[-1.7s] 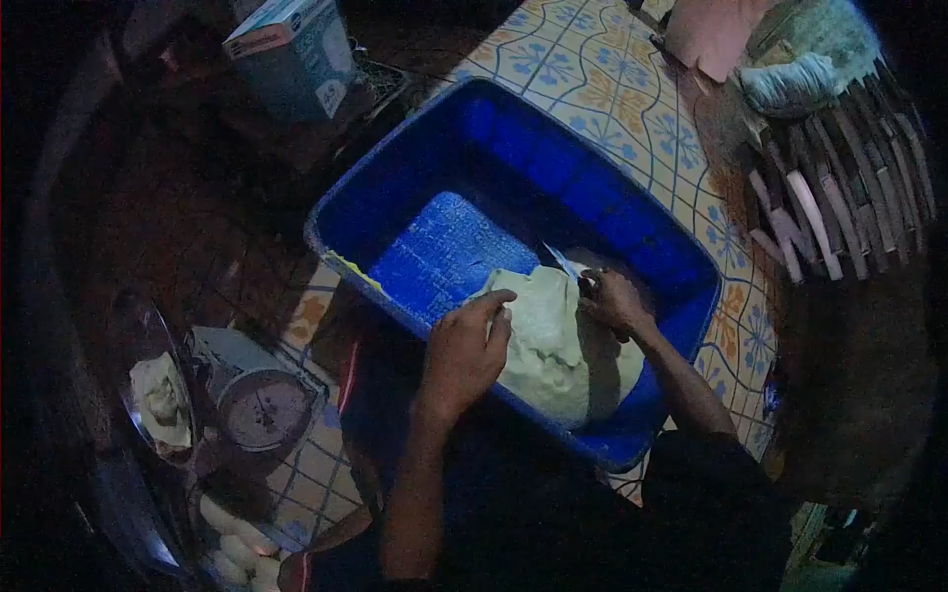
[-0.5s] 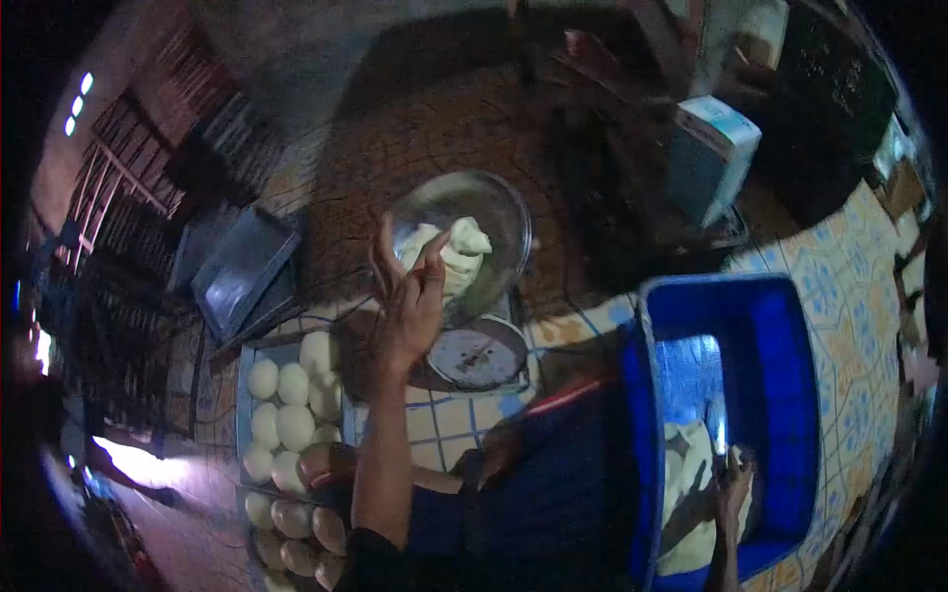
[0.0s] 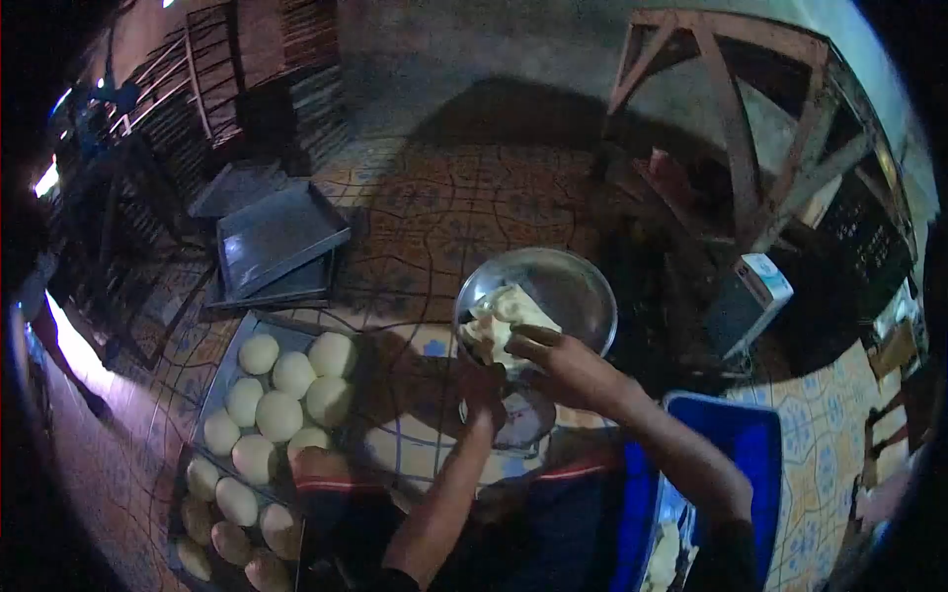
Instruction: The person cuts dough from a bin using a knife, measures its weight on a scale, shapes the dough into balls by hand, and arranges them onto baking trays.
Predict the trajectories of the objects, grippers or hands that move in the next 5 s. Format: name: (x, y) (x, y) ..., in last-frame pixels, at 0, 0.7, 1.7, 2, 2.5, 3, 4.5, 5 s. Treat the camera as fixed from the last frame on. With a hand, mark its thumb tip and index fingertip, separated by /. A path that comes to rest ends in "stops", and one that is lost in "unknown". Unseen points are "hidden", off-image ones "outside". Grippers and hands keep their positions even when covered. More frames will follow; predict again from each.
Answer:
dough portion: (508, 321) (622, 282) (483, 478) (489, 488) (489, 501) (479, 508) (195, 556) hidden
left hand: (495, 363)/(481, 348) (478, 359)/(464, 347) (433, 473)/(452, 464) (469, 479)/(475, 469) (477, 483)/(477, 469) (476, 501)/(484, 474) (335, 537)/(361, 514) (548, 491)/(525, 460)
right hand: (533, 383)/(515, 352) (613, 371)/(586, 351) (481, 480)/(498, 456) (494, 466)/(499, 459) (487, 478)/(491, 474) (480, 493)/(484, 482) (347, 522)/(344, 476) (663, 553)/(662, 536)

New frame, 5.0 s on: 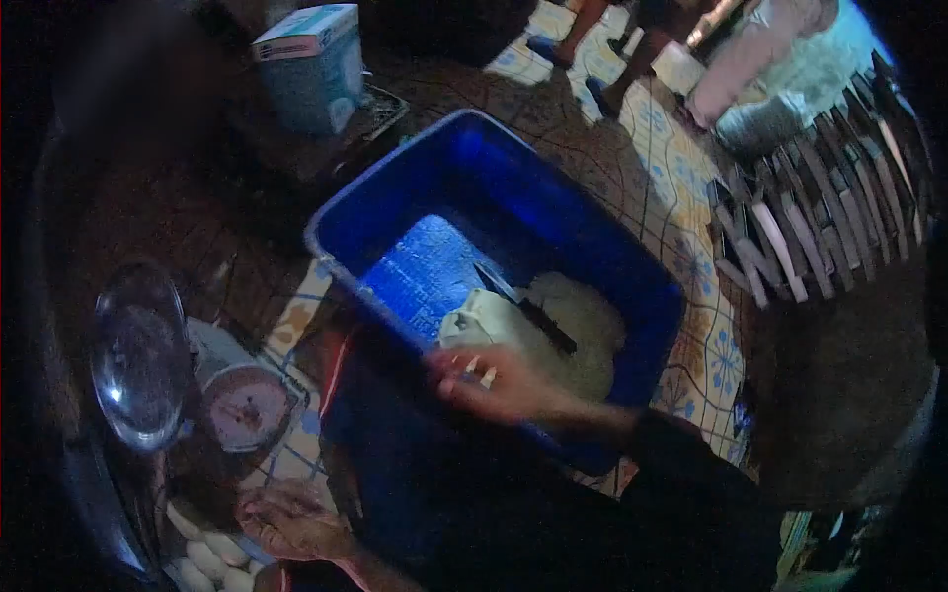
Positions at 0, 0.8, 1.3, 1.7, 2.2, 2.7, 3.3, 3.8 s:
long serrated knife: (521, 306) (663, 168) (668, 172) (658, 168) (583, 192) (464, 243) (398, 424) (346, 386)
large mass of dough: (530, 337) (548, 336) (531, 351) (536, 343) (526, 352) (529, 330) (500, 352) (500, 352)
dough portion: hidden hidden hidden hidden hidden (471, 292) (251, 337) (95, 310)
left hand: (260, 507)/(243, 480) (600, 327)/(602, 304) (601, 345)/(599, 337) (613, 320)/(611, 294) (539, 336)/(536, 318) (451, 291)/(436, 251) (200, 342)/(189, 276) (94, 306)/(74, 277)
right hand: (458, 391)/(441, 369) (633, 230)/(637, 214) (640, 230)/(646, 213) (638, 238)/(643, 210) (577, 257)/(571, 224) (497, 351)/(487, 310) (447, 446)/(414, 414) (437, 409)/(402, 378)

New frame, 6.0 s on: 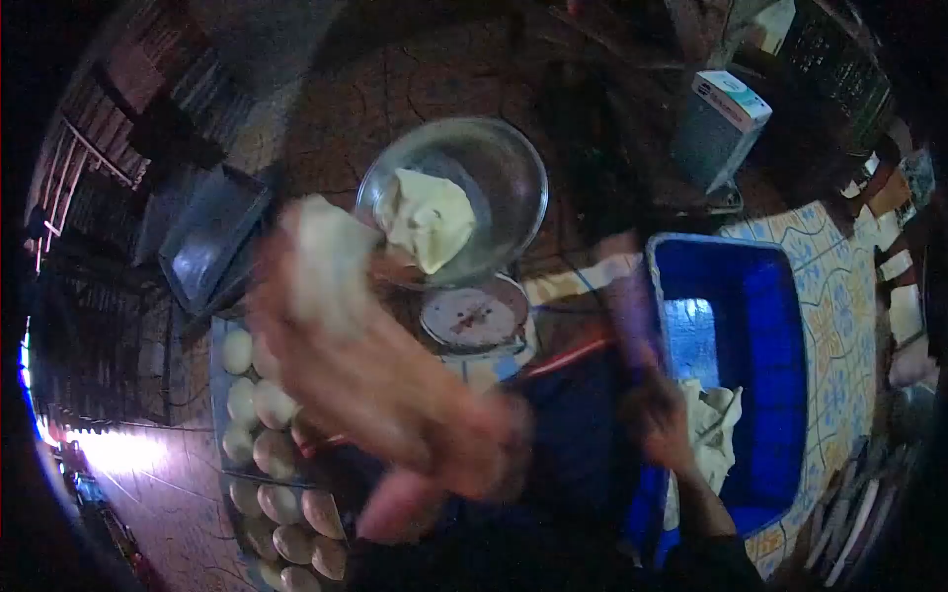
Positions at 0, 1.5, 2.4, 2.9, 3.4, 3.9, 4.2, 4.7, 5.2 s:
long serrated knife: (634, 337) hidden hidden hidden (722, 425) stops
dough portion: (425, 218) (410, 201) (436, 416) (459, 429) (452, 431) (459, 419) (462, 423) (456, 452) (417, 491)
left hand: (489, 315)/(511, 278) (396, 257)/(396, 241) (403, 404)/(438, 374) (415, 412)/(444, 392) (412, 416)/(443, 401) (439, 414)/(453, 413) (427, 410)/(449, 389) (429, 430)/(452, 420) (424, 516)/(408, 409)
right hand: (630, 412)/(632, 380) (417, 257)/(391, 249) (514, 359)/(482, 349) (491, 394)/(498, 398) (474, 391)/(478, 384) (482, 401)/(486, 381) (484, 398)/(493, 386) (465, 422)/(470, 423) (431, 462)/(417, 444)

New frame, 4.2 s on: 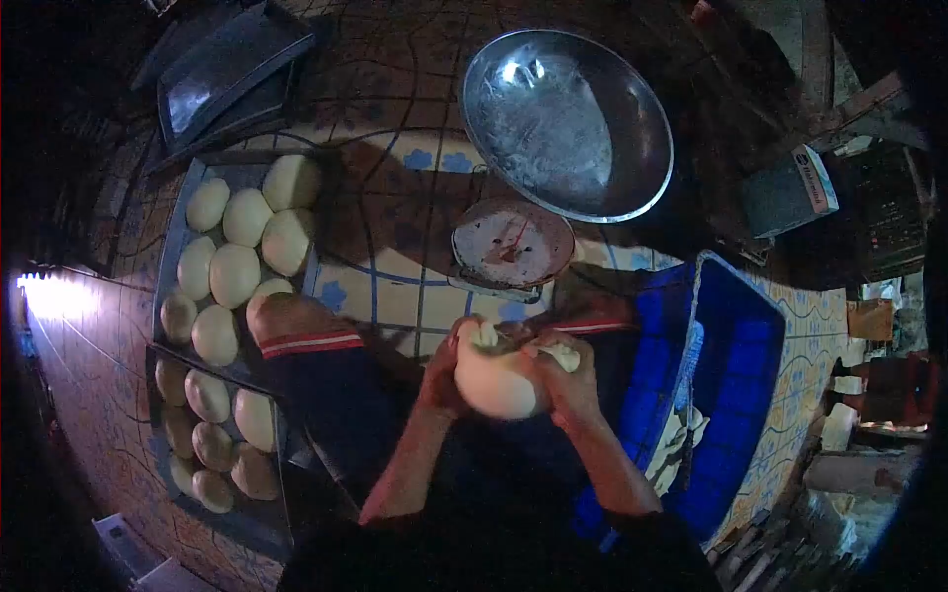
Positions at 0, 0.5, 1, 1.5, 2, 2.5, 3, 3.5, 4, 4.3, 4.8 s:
long serrated knife: (687, 444) (687, 444) (687, 444) (687, 444) (687, 444) (687, 444) (693, 420) (768, 434) (739, 429) (682, 456) (605, 492)
large mass of dough: (674, 448) (674, 448) (674, 448) (674, 448) (674, 448) (674, 448) (674, 448) (643, 457) (637, 464) (656, 465) (644, 459)
dough portion: (504, 373) (490, 401) (496, 435) (412, 371) (262, 529) stops
dough portion: hidden hidden hidden hidden hidden hidden hidden hidden hidden (673, 444) (773, 393)
left hand: (450, 341)/(476, 324) (441, 366)/(467, 359) (452, 486)/(450, 340) (323, 506)/(297, 505) (221, 567)/(202, 542) (446, 443)/(409, 359) (701, 460)/(680, 460) (674, 459)/(706, 461) (676, 470)/(679, 455) (715, 441)/(715, 425) (817, 386)/(820, 348)
right hand: (526, 349)/(535, 337) (498, 370)/(497, 371) (452, 411)/(442, 386) (369, 409)/(342, 397) (221, 529)/(209, 499) (446, 501)/(439, 431) (676, 462)/(695, 447) (743, 472)/(755, 464) (724, 464)/(743, 448) (675, 504)/(690, 482) (628, 529)/(627, 505)

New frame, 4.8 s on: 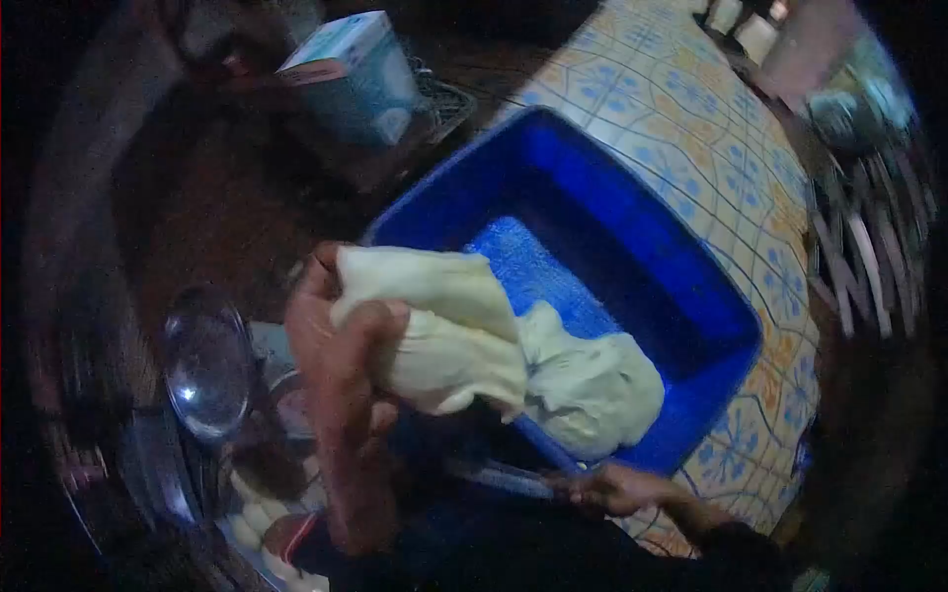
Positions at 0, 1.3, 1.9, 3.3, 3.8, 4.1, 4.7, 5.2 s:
long serrated knife: (521, 481) (505, 303) (463, 276) (579, 240) (530, 283) hidden hidden hidden
large mass of dough: (590, 388) (590, 388) (590, 388) (564, 377) (549, 395) stops
dough portion: (432, 329) (218, 379) (218, 379) (218, 379) (218, 379) (218, 379) (195, 367) (282, 492)
left hand: (384, 307)/(355, 255) (406, 444)/(397, 434) (197, 425)/(185, 416) (549, 371)/(534, 324) (368, 437)/(365, 422) (234, 435)/(230, 425) (228, 410)/(223, 416) (267, 530)/(264, 490)
right hand: (575, 493)/(547, 478) (547, 338)/(542, 307) (514, 323)/(515, 283) (608, 287)/(609, 257) (581, 306)/(575, 284) (292, 421)/(269, 424) (169, 364)/(167, 353) (250, 458)/(242, 449)

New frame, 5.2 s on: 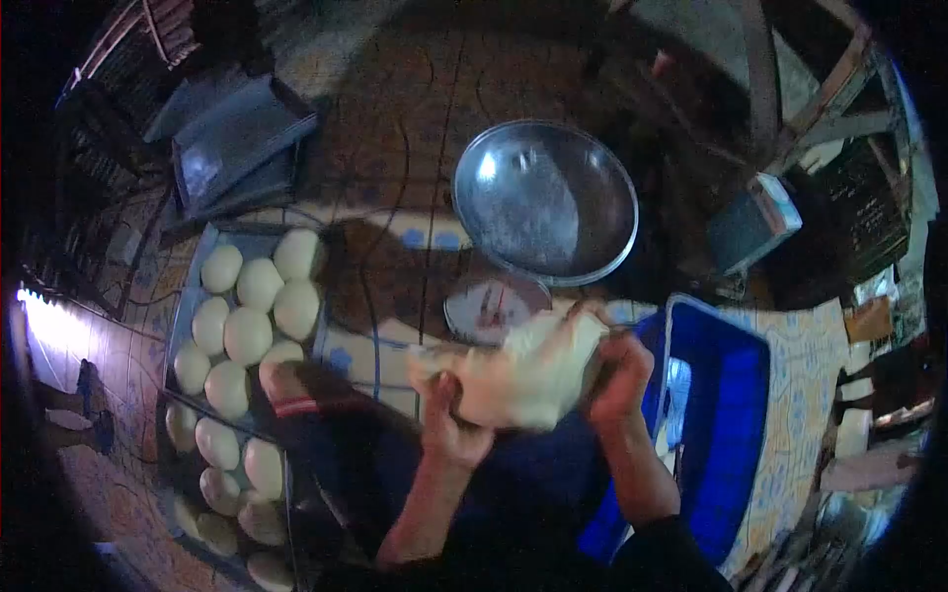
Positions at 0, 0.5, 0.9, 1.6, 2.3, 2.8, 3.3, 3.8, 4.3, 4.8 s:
dough portion: (218, 533) (218, 533) (218, 533) (218, 533) (218, 533) (218, 533) (218, 533) (218, 533) (213, 559) (199, 582)
dough portion: (270, 571) (270, 571) (270, 571) (270, 571) (270, 571) (270, 571) (270, 571) (257, 585) outside outside
dough portion: (515, 373) (506, 421) (487, 422) (447, 413) (452, 456) (394, 384) (491, 353) (473, 421) (494, 404) (488, 401)
metal baking tray with dough balls: (249, 326) (249, 326) (249, 326) (249, 326) (249, 326) (249, 326) (249, 326) (256, 316) (240, 384) (233, 449)
metal baking tray with dough balls: (225, 493) (225, 493) (225, 493) (225, 493) (225, 493) (225, 493) (225, 493) (225, 493) (194, 510) (199, 555)
left hand: (438, 379)/(473, 343) (435, 393)/(473, 382) (429, 393)/(452, 383) (433, 393)/(431, 384) (402, 448)/(440, 379) (405, 399)/(382, 374) (323, 223)/(324, 211) (296, 228)/(286, 232) (279, 308)/(274, 308) (254, 359)/(254, 354)
right hand: (611, 342)/(573, 314) (554, 379)/(530, 392) (547, 366)/(525, 383) (431, 406)/(443, 374) (453, 423)/(449, 411) (450, 340)/(470, 290) (496, 334)/(477, 331) (489, 388)/(470, 391) (506, 376)/(485, 376) (486, 370)/(467, 372)

